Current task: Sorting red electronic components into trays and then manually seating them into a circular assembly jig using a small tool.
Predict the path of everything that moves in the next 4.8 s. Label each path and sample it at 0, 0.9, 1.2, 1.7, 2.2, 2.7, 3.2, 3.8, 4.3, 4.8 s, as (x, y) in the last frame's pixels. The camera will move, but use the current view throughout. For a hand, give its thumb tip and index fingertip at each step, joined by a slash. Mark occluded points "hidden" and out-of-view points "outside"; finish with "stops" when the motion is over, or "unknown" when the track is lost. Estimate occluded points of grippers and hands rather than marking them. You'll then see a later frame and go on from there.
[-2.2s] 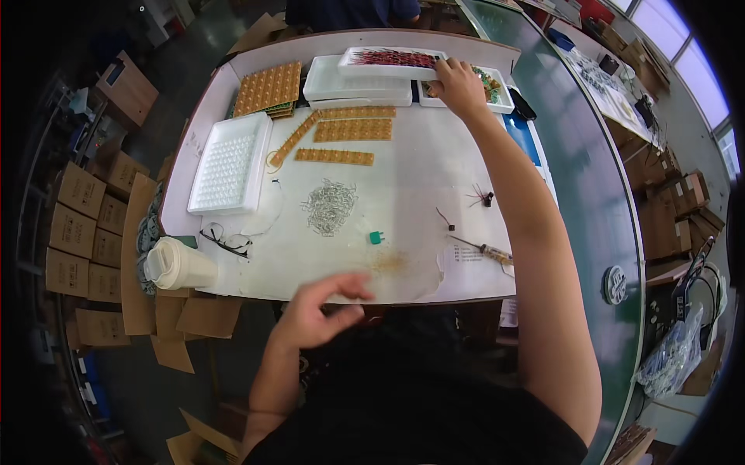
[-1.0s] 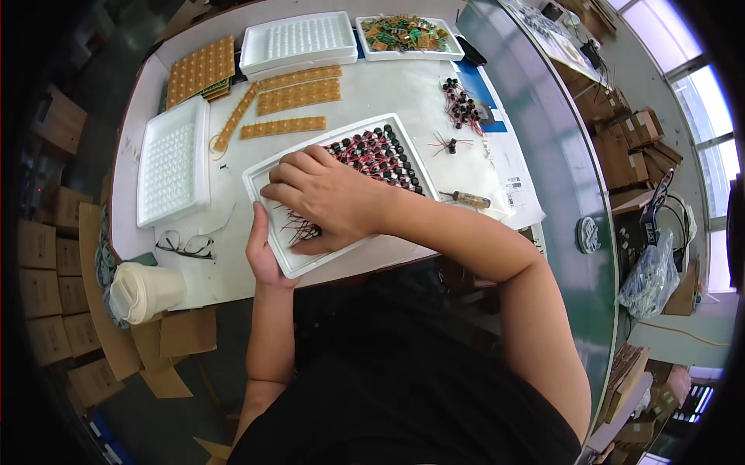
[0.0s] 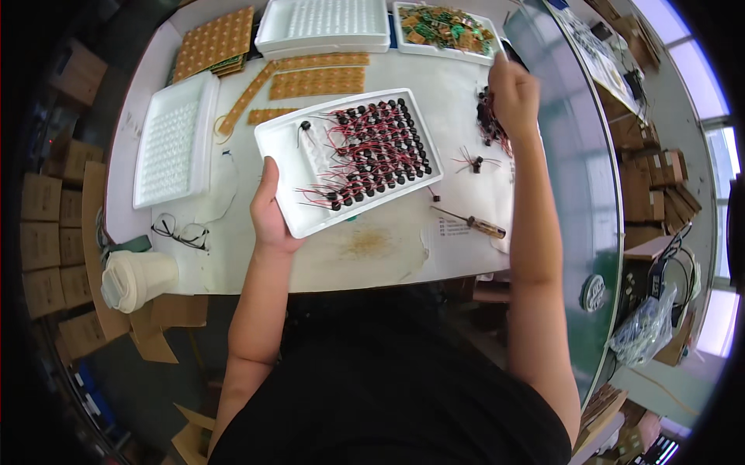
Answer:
white foam tray: (348, 160) (354, 169) (350, 169) (343, 170) (339, 160) (348, 169) (338, 160) (345, 156) (333, 154) (318, 148)
bunch of black components with red wires: hidden (431, 118) (465, 127) hidden hidden hidden hidden hidden hidden hidden
bunch of black components with red wires: hidden hidden hidden hidden hidden hidden (359, 175) (474, 135) hidden hidden
bunch of black components with red wires: hidden hidden hidden hidden hidden hidden (325, 199) (336, 194) (320, 190) (428, 123)
right hand: (507, 56)/(493, 85) (482, 60)/(450, 93) (452, 99)/(467, 99) (349, 151)/(381, 156) (433, 101)/(459, 99) (441, 70)/(437, 107) (346, 185)/(350, 150) (531, 84)/(512, 103) (319, 207)/(306, 178) (436, 106)/(439, 100)

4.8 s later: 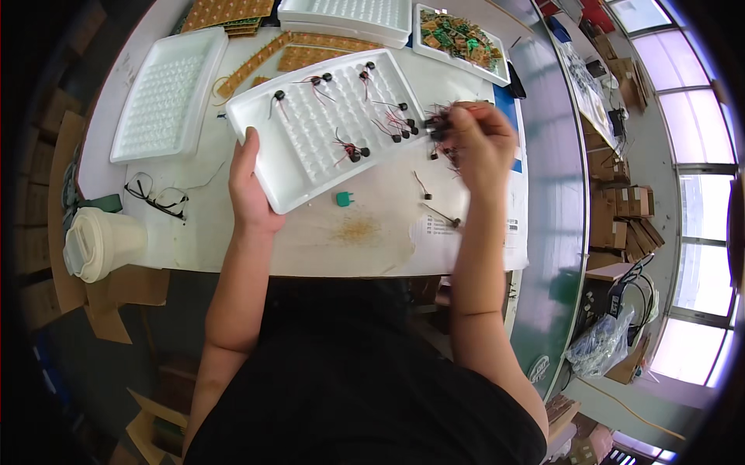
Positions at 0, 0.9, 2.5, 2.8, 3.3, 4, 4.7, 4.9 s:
white foam tray: (326, 128) (323, 134) (342, 153) (347, 148) (325, 149) (293, 160) (261, 204) (252, 220)
white foam tray: (346, 10) (346, 10) (346, 10) (346, 10) (346, 10) (283, 33) (162, 106) (161, 106)
left hand: (251, 126)/(276, 105) (263, 131)/(276, 103) (286, 136)/(304, 122) (286, 136)/(300, 118) (272, 155)/(281, 128) (196, 170)/(225, 146) (193, 268)/(213, 214) (193, 283)/(208, 220)
right hand: (451, 110)/(454, 106) (387, 134)/(390, 113) (395, 90)/(390, 85) (454, 97)/(452, 85) (445, 93)/(440, 89) (378, 77)/(378, 60) (209, 100)/(190, 95) (202, 78)/(184, 78)

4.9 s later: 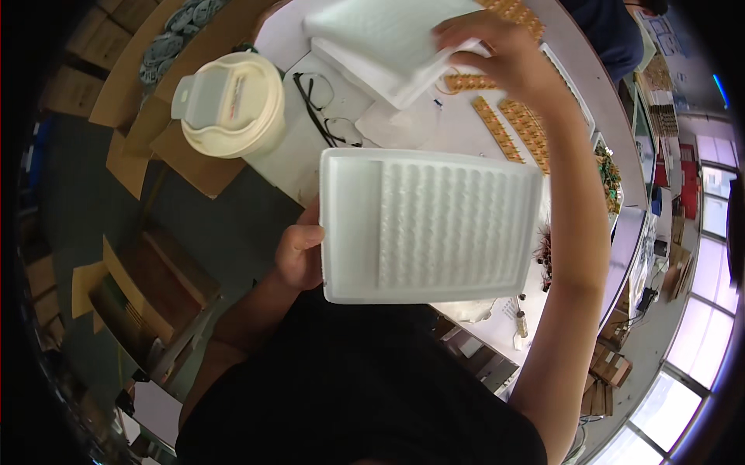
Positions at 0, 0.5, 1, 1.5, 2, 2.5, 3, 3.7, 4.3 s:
white foam tray: (428, 227) (424, 247) (430, 33) (411, 10) (405, 16) stops
white foam tray: (568, 87) (568, 87) (568, 87) (568, 87) (568, 87) (554, 90) (582, 141) (438, 231) (435, 207)
left hand: (311, 230)/(357, 178) (302, 246)/(351, 197) (369, 82)/(378, 55) (404, 118)/(330, 70) (410, 118)/(334, 58) (410, 113)/(328, 56) (524, 250)/(542, 166) (310, 186)/(391, 164) (303, 167)/(385, 142)
right hand: (455, 59)/(444, 43) (449, 87)/(443, 63) (489, 66)/(507, 52) (427, 36)/(474, 31) (456, 50)/(489, 29) (558, 128)/(564, 123) (570, 184)/(578, 181) (364, 243)/(355, 197) (369, 210)/(364, 179)

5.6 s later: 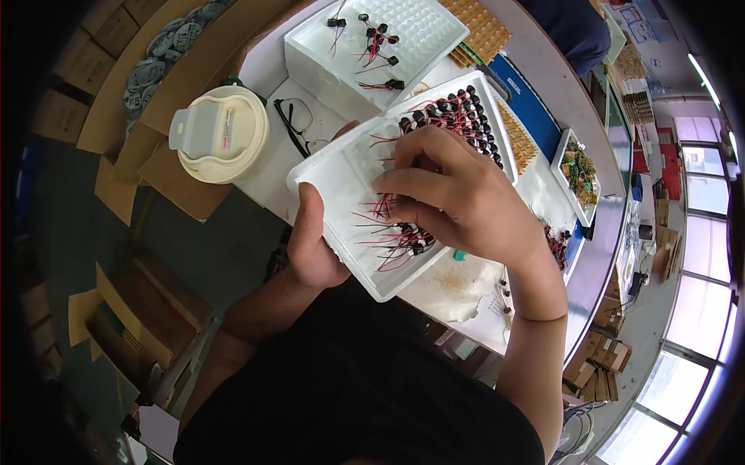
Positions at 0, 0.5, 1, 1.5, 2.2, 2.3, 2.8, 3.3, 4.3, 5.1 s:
white foam tray: (402, 184) (410, 183) (404, 173) (414, 187) (397, 188) (394, 188) (410, 202) (407, 209) (399, 212) (405, 202)
bunch of black components with red wires: (387, 207) (453, 43) (386, 34) hidden hidden hidden hidden hidden hidden hidden
bunch of black components with red wires: hidden (432, 145) (432, 143) (436, 32) (388, 27) hidden hidden hidden hidden hidden
left hand: (287, 175)/(375, 125) (294, 168)/(369, 139) (283, 166)/(365, 136) (299, 181)/(366, 150) unknown
right hand: (401, 223)/(387, 184) (451, 27)/(449, 24) (432, 157)/(421, 126) (442, 15)/(442, 15) (449, 167)/(451, 144) (450, 154)/(453, 137) (425, 26)/(427, 19) (444, 156)/(446, 137) (433, 125)/(430, 110) (403, 193)/(388, 161)

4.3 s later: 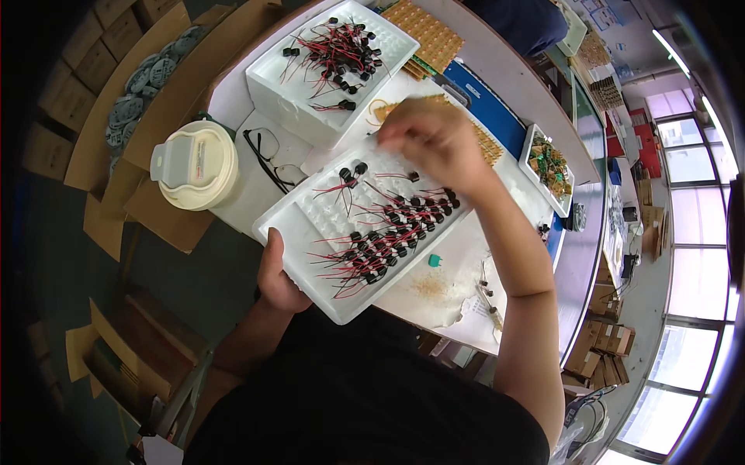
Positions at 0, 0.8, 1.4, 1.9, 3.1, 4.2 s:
white foam tray: (361, 221) (367, 209) (376, 230) (373, 217) (376, 224) (373, 214)
bunch of black components with red wires: hidden hidden hidden hidden (406, 235) (438, 205)
left hand: (265, 227)/(317, 191) (279, 217)/(336, 184) (292, 218)/(341, 196) (282, 209)/(344, 184) (298, 205)/(342, 190) (293, 208)/(338, 188)
right hand: (388, 137)/(384, 123) (366, 204)/(347, 175) (362, 75)/(361, 60) (393, 273)/(382, 197) (385, 96)/(391, 89) (444, 196)/(444, 184)

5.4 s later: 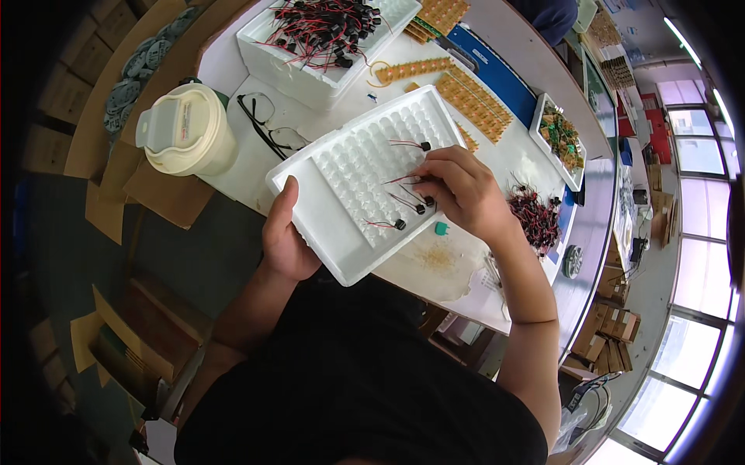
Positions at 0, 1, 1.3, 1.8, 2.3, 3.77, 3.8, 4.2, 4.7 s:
white foam tray: (369, 183) (363, 176) (358, 182) (373, 182) (372, 195) (374, 194) (377, 198) (392, 197) (434, 202)
left hand: (281, 176)/(332, 154) (270, 180)/(324, 157) (260, 179)/(309, 158) (273, 182)/(326, 158) (284, 182)/(333, 162) (287, 183)/(334, 160) (293, 183)/(338, 161) (314, 180)/(357, 162) (357, 144)/(413, 153)
right hand: (418, 190)/(424, 173) (427, 189)/(427, 163) (442, 154)/(446, 148) (380, 48)/(384, 36) (417, 154)/(418, 141) (400, 88)/(402, 77) (379, 62)/(380, 47) (420, 86)/(427, 50) (460, 259)/(494, 221)

